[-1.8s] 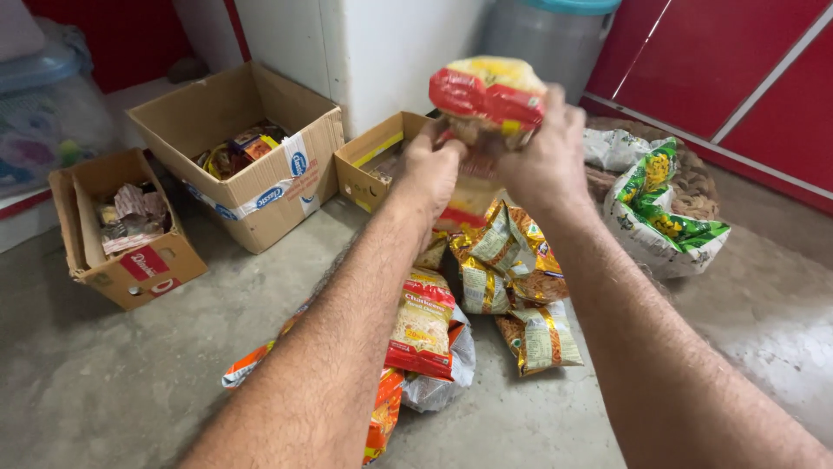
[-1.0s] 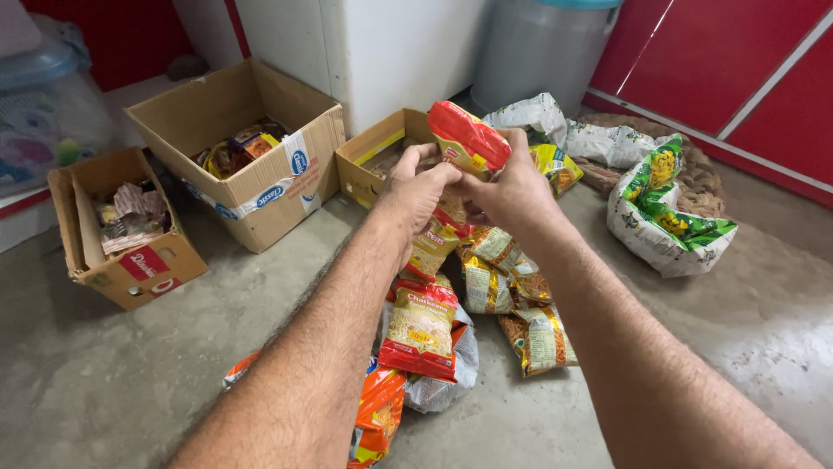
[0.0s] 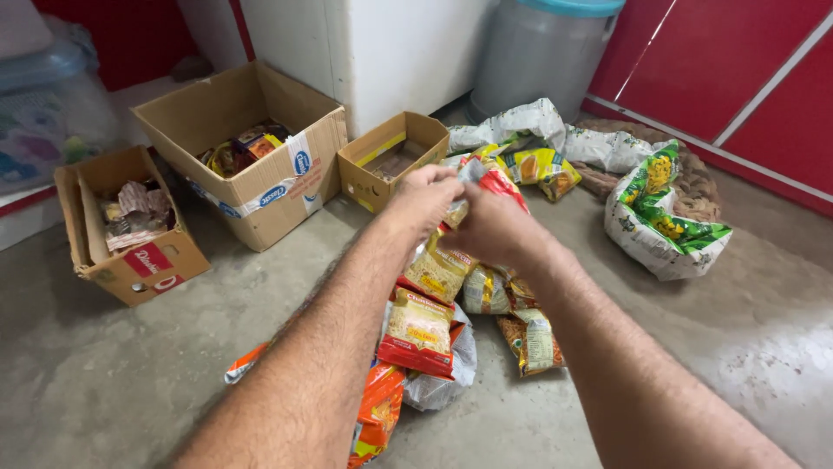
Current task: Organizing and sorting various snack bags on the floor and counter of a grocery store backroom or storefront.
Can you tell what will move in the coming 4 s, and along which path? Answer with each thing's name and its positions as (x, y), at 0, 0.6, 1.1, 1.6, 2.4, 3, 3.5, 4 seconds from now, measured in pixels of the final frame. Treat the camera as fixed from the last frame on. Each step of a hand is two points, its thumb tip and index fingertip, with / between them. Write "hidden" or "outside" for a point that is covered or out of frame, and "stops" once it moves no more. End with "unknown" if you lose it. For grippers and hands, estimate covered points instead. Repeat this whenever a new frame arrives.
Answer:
strip of red and yellow snack packets: (440, 267) (458, 253) (465, 246) (476, 247) (477, 279) (504, 238) stops
strip of orange Kurkure packets: (379, 401) (379, 401) (379, 401) (379, 401) (379, 401) (363, 371) (367, 374) (361, 377)
left hand: (459, 189)/(459, 176) (423, 249)/(423, 250) (440, 253)/(431, 270) (496, 166)/(490, 149) (444, 190)/(443, 198) (371, 279)/(369, 274) (346, 295)/(345, 285) (338, 289)/(336, 275)
right hand: (444, 245)/(456, 200) (409, 352)/(390, 277) (408, 331)/(402, 301) (506, 176)/(511, 159) (445, 243)/(448, 205) (374, 319)/(386, 292) (359, 332)/(366, 289) (355, 343)/(348, 281)

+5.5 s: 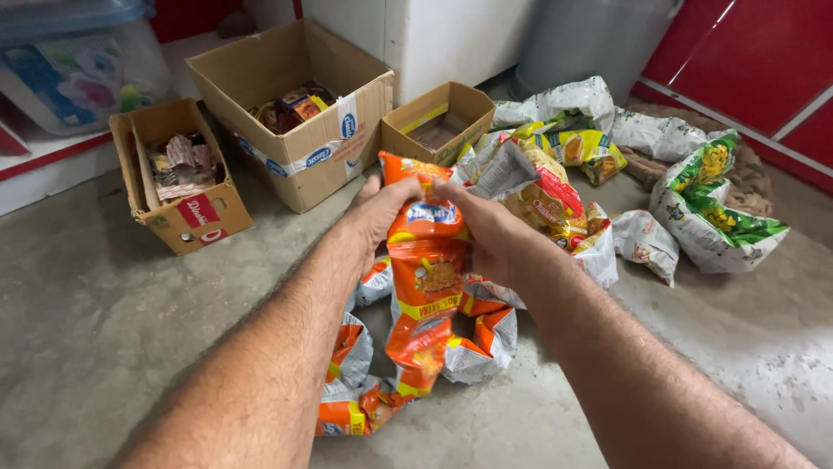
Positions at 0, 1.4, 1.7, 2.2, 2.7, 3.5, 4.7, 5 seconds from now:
strip of orange Kurkure packets: (423, 302) (431, 290) (427, 286) (437, 282) (468, 245) (517, 162) hidden hidden
left hand: (419, 190)/(409, 176) (440, 169)/(429, 182) (441, 188)/(441, 190) (441, 162)/(439, 177) (472, 143)/(473, 157) (489, 117)/(504, 144) unknown
right hand: (439, 183)/(425, 205) (458, 169)/(487, 156) (466, 168)/(481, 156) (458, 169)/(476, 158) (498, 135)/(510, 125) (516, 108)/(514, 108) unknown

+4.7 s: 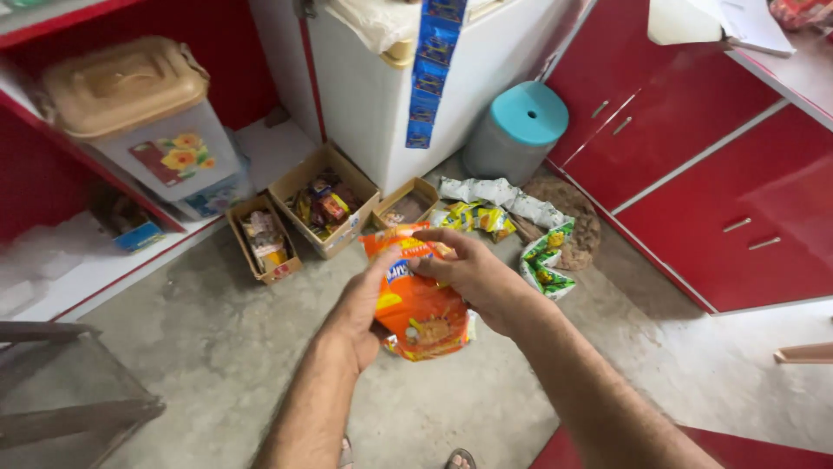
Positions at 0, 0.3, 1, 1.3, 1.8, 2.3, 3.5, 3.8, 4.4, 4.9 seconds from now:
strip of orange Kurkure packets: (419, 302) (411, 301) (382, 293) (384, 294) (388, 272) (381, 254) (397, 288) (400, 290) (373, 336) (384, 304)
left hand: (392, 252)/(417, 256) (387, 254)/(407, 254) (359, 250)/(373, 247) (370, 247)/(382, 259) (376, 241)/(359, 266) (364, 236)/(349, 274) (365, 255)/(355, 252) (336, 248)/(359, 266) (348, 259)/(368, 267) (381, 281)/(393, 268)
right hand: (415, 261)/(412, 236) (406, 258)/(416, 239) (384, 278)/(406, 289) (379, 255)/(384, 273) (385, 235)/(391, 232) (390, 231)/(394, 214) (400, 245)/(394, 245) (399, 250)/(393, 240) (391, 362)/(371, 345) (424, 267)/(395, 279)

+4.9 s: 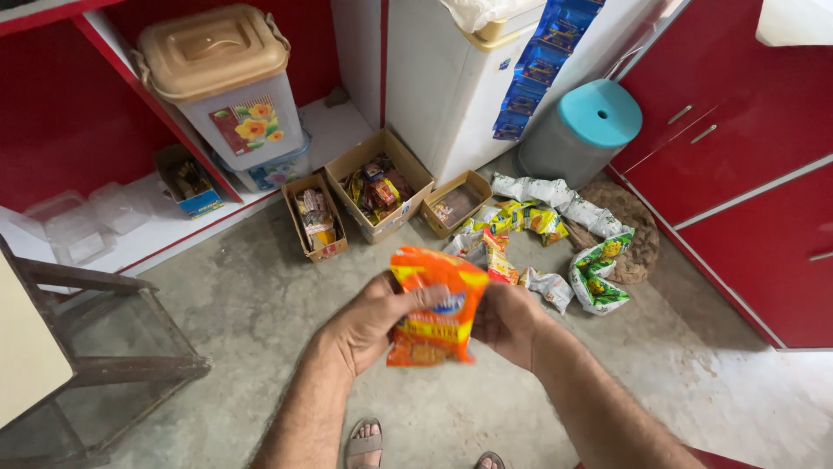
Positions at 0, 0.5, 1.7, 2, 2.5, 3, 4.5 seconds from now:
strip of orange Kurkure packets: (435, 310) (430, 344) (412, 350) (405, 326) (390, 326) (390, 311) (431, 310)
left hand: (443, 291)/(451, 276) (434, 380)/(442, 349) (412, 355)/(427, 325) (412, 396)/(425, 347) (373, 400)/(406, 358) (317, 244)/(368, 240) (439, 344)/(448, 323)
right hand: (475, 276)/(442, 284) (429, 268)/(426, 244) (440, 253)/(398, 280) (398, 264)/(393, 252) (385, 302)/(371, 269) (430, 347)/(414, 340) (434, 249)/(427, 232)

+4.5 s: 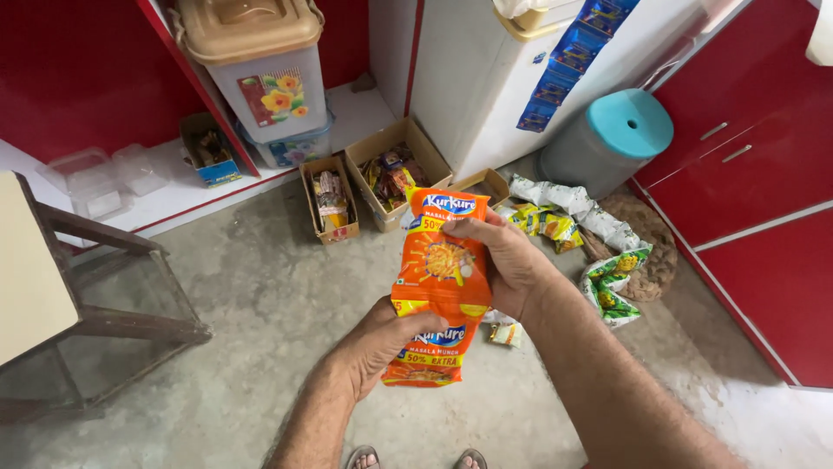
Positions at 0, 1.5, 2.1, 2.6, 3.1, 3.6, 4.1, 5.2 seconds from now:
strip of orange Kurkure packets: (439, 289) (448, 294) (413, 268) (465, 292) (465, 273) (446, 281) (468, 284) (502, 304)
left hand: (444, 323)/(454, 306) (438, 331)/(457, 312) (423, 231)/(421, 219) (471, 308)/(477, 278) (417, 313)/(442, 264) (441, 209)/(455, 215) (480, 235)/(467, 228) (512, 236)/(511, 244)
right hand: (449, 228)/(442, 211) (454, 242)/(463, 222) (449, 312)/(426, 270) (531, 219)/(468, 230) (462, 272)/(452, 243) (461, 323)/(431, 282) (480, 245)/(461, 248) (531, 261)/(499, 280)

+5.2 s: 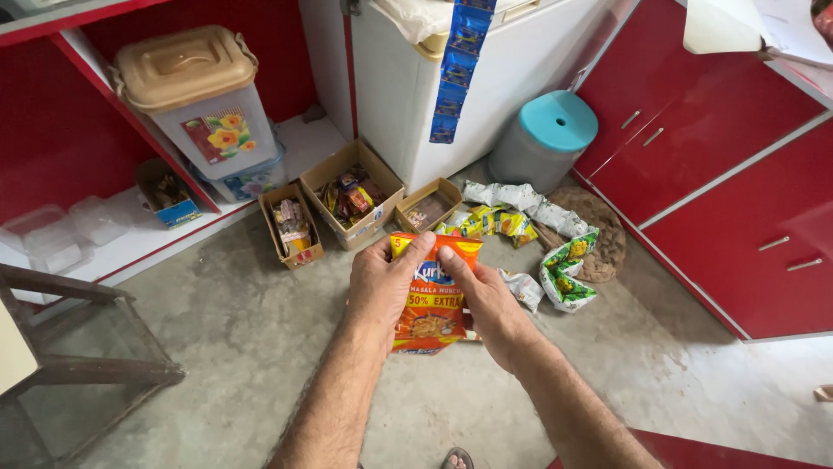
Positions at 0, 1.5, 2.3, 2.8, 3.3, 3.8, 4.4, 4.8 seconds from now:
strip of orange Kurkure packets: (431, 297) (451, 297) (483, 291) (503, 283) (510, 275) (542, 267) (575, 251) (603, 222)
left hand: (428, 234)/(432, 242) (444, 227)/(446, 238) (481, 226)/(472, 225) (509, 225)/(499, 226) (517, 216)/(503, 219) (548, 216)/(542, 239) (581, 212)/(542, 213) (612, 180)/(571, 174)
right hand: (449, 254)/(432, 277) (472, 241)/(445, 264) (499, 247)/(477, 248) (525, 233)/(496, 247) (536, 227)/(506, 236) (575, 214)/(545, 224) (626, 213)/(590, 217) (643, 192)/(633, 195)

